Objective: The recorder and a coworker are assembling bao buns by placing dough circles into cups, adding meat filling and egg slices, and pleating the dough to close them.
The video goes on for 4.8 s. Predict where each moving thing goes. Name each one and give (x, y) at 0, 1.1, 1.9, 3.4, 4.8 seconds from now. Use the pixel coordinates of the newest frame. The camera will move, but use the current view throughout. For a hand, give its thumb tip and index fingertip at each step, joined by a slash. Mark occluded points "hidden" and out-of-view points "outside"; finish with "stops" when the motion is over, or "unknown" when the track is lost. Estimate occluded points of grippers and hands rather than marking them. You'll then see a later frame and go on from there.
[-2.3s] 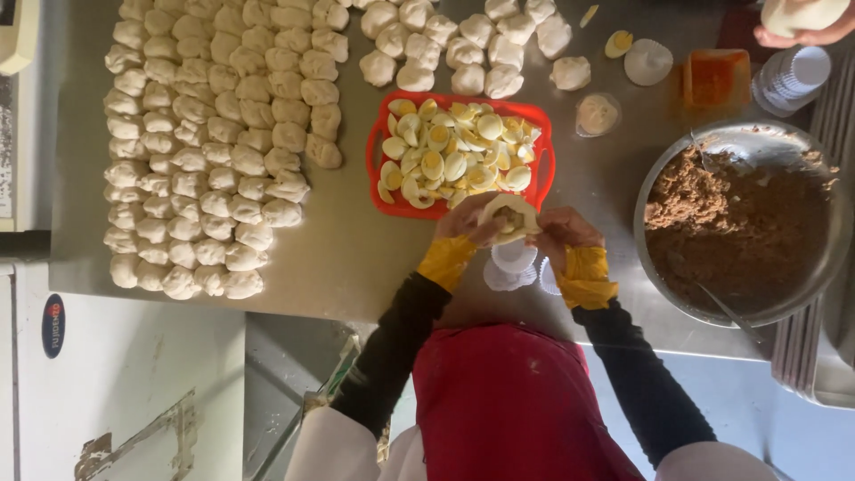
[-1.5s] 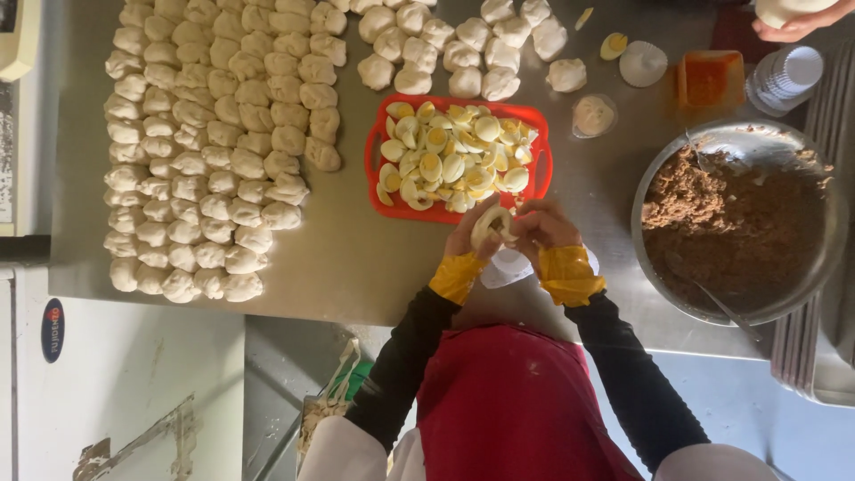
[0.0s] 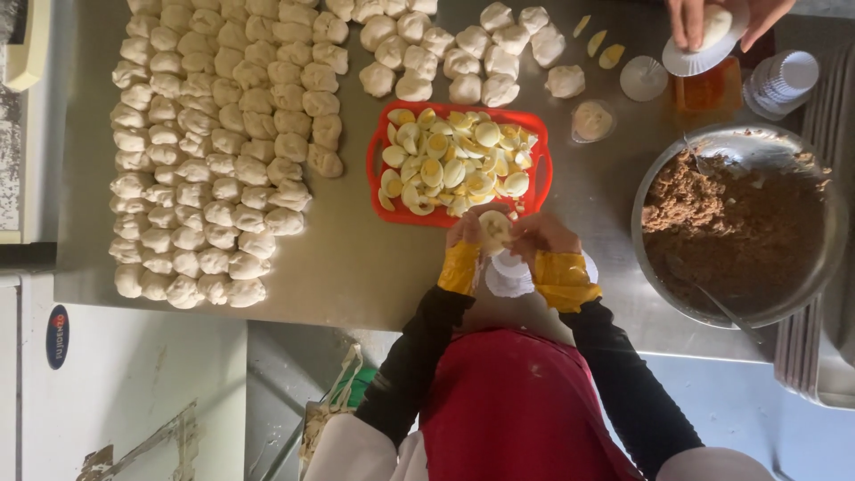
filled white bao bun: (494, 231) (505, 241) (560, 273) (553, 296) (489, 261)
left hand: (466, 214)/(500, 210) (474, 217)/(508, 214) (551, 227)/(579, 227) (475, 300)/(468, 297) (459, 261)/(484, 262)
right hand: (511, 240)/(515, 224) (514, 250)/(519, 233) (575, 281)/(575, 269) (576, 291)/(554, 274) (500, 282)/(505, 260)

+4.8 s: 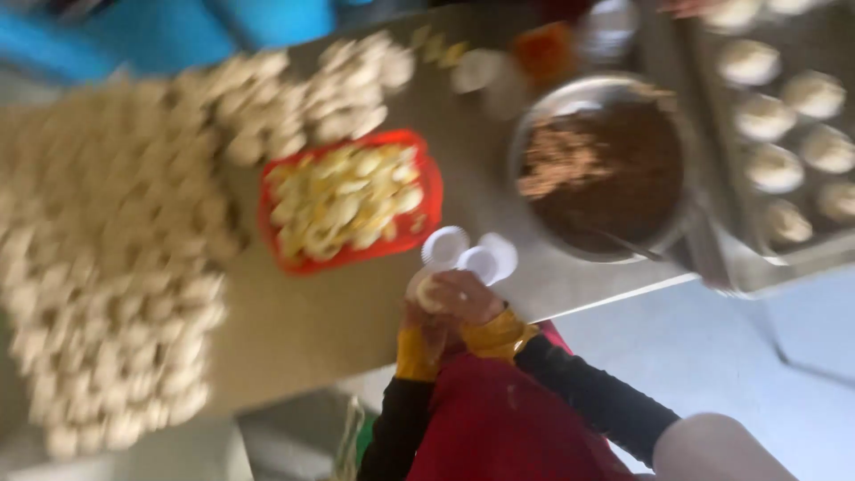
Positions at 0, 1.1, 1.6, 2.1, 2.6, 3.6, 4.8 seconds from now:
filled white bao bun: (430, 290) (724, 72) hidden hidden hidden hidden (846, 67)
white bao dough piece: (183, 353) (183, 353) (183, 353) (183, 353) (72, 346) (357, 300) (593, 285)
left hand: (409, 299)/(434, 291) (565, 241)/(557, 225) (479, 313)/(459, 310) (416, 392)/(411, 338) (189, 298)/(145, 296) (406, 282)/(398, 251) (536, 286)/(532, 264)
right hand: (438, 309)/(430, 287) (710, 82)/(739, 56) (725, 96)/(724, 73) (548, 167)/(542, 138) (437, 265)/(429, 238) (406, 272)/(413, 241) (568, 199)/(567, 185)

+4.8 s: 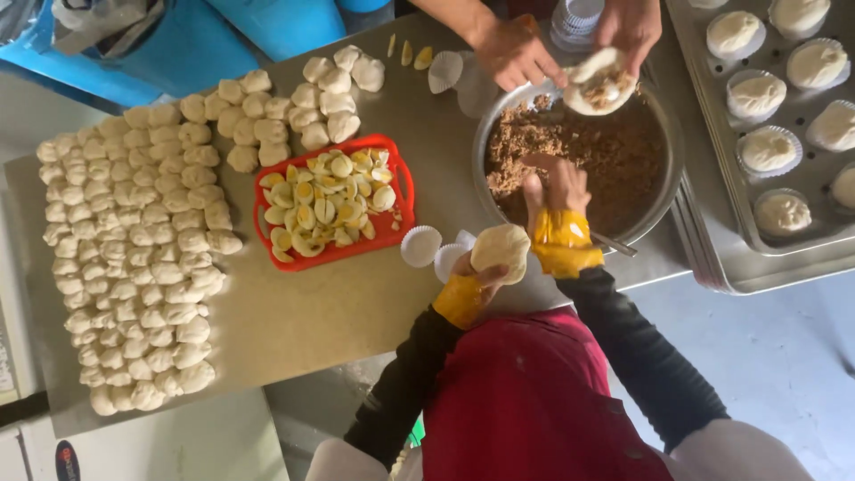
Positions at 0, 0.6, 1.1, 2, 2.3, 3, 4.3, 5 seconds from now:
white bao dough piece: (500, 253) (501, 255) (502, 269) (505, 273) (509, 259) (476, 241) (465, 243) (474, 234)
metal spoon: (605, 240) (605, 240) (605, 240) (605, 240) (605, 240) (587, 222) (556, 218) (563, 219)
left hand: (508, 266)/(510, 245) (522, 269)/(524, 247) (524, 282)/(528, 253) (502, 282)/(506, 259) (507, 273)/(492, 229) (469, 250)/(466, 232) (468, 253)/(461, 237) (477, 245)/(471, 236)
right hand: (527, 177)/(530, 164) (491, 204)/(508, 196) (479, 216)/(498, 191) (512, 272)/(510, 246) (514, 263)/(519, 245) (607, 251)/(601, 233) (572, 230)/(559, 210) (587, 224)/(577, 217)

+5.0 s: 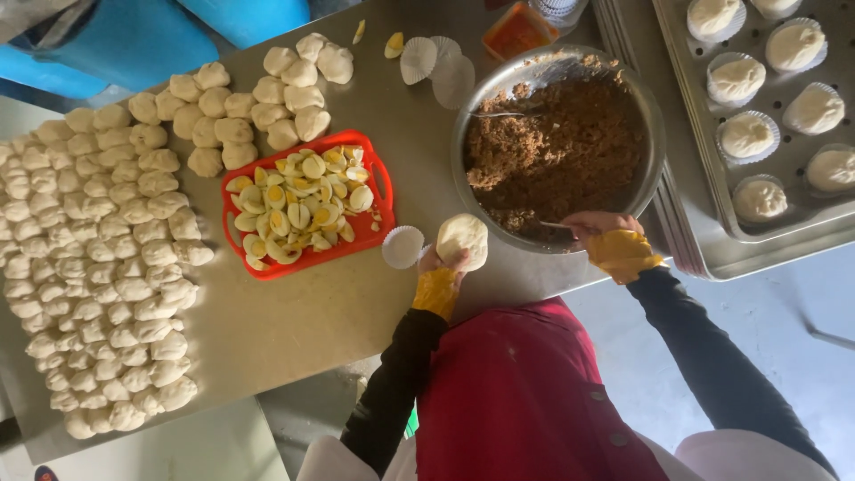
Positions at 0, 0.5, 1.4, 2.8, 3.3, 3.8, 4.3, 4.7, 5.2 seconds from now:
white bao dough piece: (462, 240) (490, 212) (498, 198) (500, 200) (516, 211) (503, 219) (463, 234) (460, 233) (472, 230)
metal spoon: (553, 224) (566, 200) (537, 207) hidden hidden hidden (550, 191) (533, 201) (538, 219)
left hand: (466, 252)/(459, 241) (491, 215)/(484, 197) (500, 196)/(496, 177) (512, 206)/(507, 189) (508, 219)/(500, 200) (504, 224)/(498, 203) (461, 233)/(459, 221) (458, 233)/(457, 222) (469, 231)/(466, 215)
right hand: (578, 230)/(568, 222) (596, 218)/(593, 205) (563, 234)/(561, 219) (571, 269)/(565, 245) (593, 274)/(590, 254) (618, 260)/(612, 245) (579, 217)/(566, 193) (553, 220)/(545, 198) (561, 226)/(554, 220)

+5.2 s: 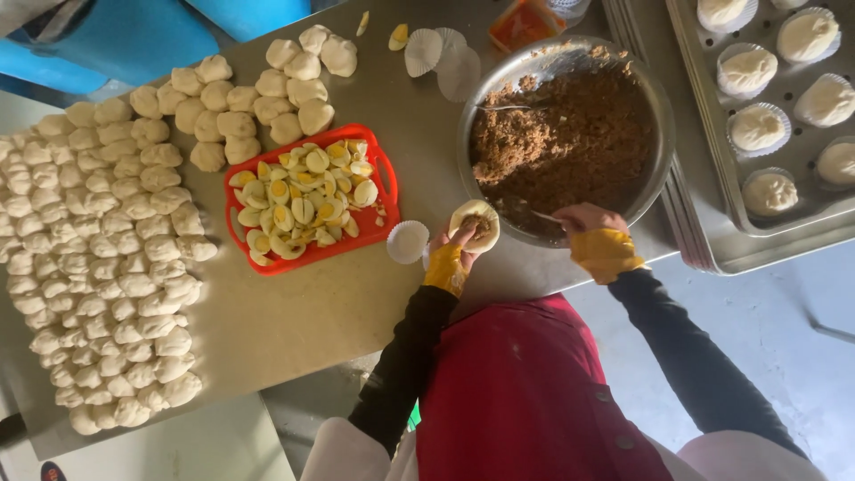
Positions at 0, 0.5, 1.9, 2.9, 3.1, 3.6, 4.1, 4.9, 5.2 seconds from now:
white bao dough piece: (474, 226) (486, 213) (443, 262) (366, 294) (359, 294) (326, 304) (331, 286) (343, 268) (340, 266)
metal spoon: (541, 215) (538, 204) (550, 224) (527, 204) stops
boiled egg slice: hidden hidden hidden hidden hidden hidden (365, 221) (327, 261) (321, 263)
left hand: (471, 226)/(468, 210) (479, 209)/(484, 193) (436, 261)/(440, 246) (365, 295)/(368, 275) (362, 295)/(364, 275) (321, 305)/(326, 290) (326, 287)/(329, 272) (325, 264)/(345, 250) (321, 262)/(344, 248)
right hand: (565, 222)/(557, 215) (574, 223)/(568, 212) (572, 246)/(566, 229) (383, 284)/(381, 272) (372, 284)/(372, 272) (349, 239)/(347, 209) (359, 226)/(363, 212) (335, 259)/(323, 252) (333, 261)/(319, 258)

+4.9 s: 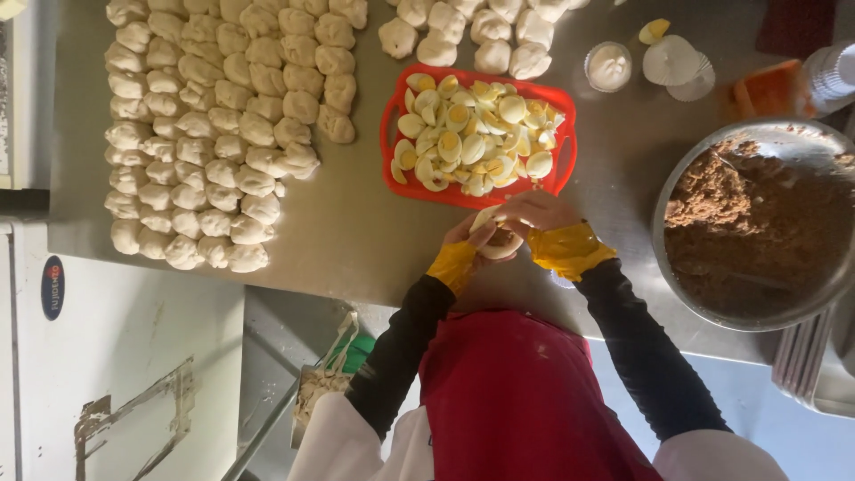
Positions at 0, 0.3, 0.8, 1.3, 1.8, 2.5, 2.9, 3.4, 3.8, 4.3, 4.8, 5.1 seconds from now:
white bao dough piece: (497, 232) (500, 231) (499, 229) (505, 225) (510, 224) (514, 233) (519, 235) (522, 239) (525, 242) (518, 243) (517, 216) (516, 222)
boiled egg slice: (500, 222) (503, 225) (502, 223) (508, 220) (514, 218) (513, 228) (518, 229) hidden hidden hidden hidden hidden
left hand: (489, 221)/(501, 213) (492, 220)/(505, 212) (501, 224)/(507, 207) (502, 220)/(509, 209) (505, 221)/(513, 202) (517, 238)/(518, 214) (523, 235)/(526, 217) (525, 235)/(528, 218) (509, 217)/(525, 222) (522, 205)/(524, 220) (522, 215)/(521, 193) (520, 219)/(518, 200)
right hand: (509, 224)/(503, 212) (515, 228)/(507, 220) (516, 235)/(516, 218) (514, 230)/(520, 218) (519, 228)/(523, 213) (541, 225)/(540, 208) (550, 241)/(548, 227) (554, 244)/(551, 227) (543, 246)/(546, 230) (535, 239)/(536, 223) (538, 243)/(546, 226) (537, 241)/(546, 224)

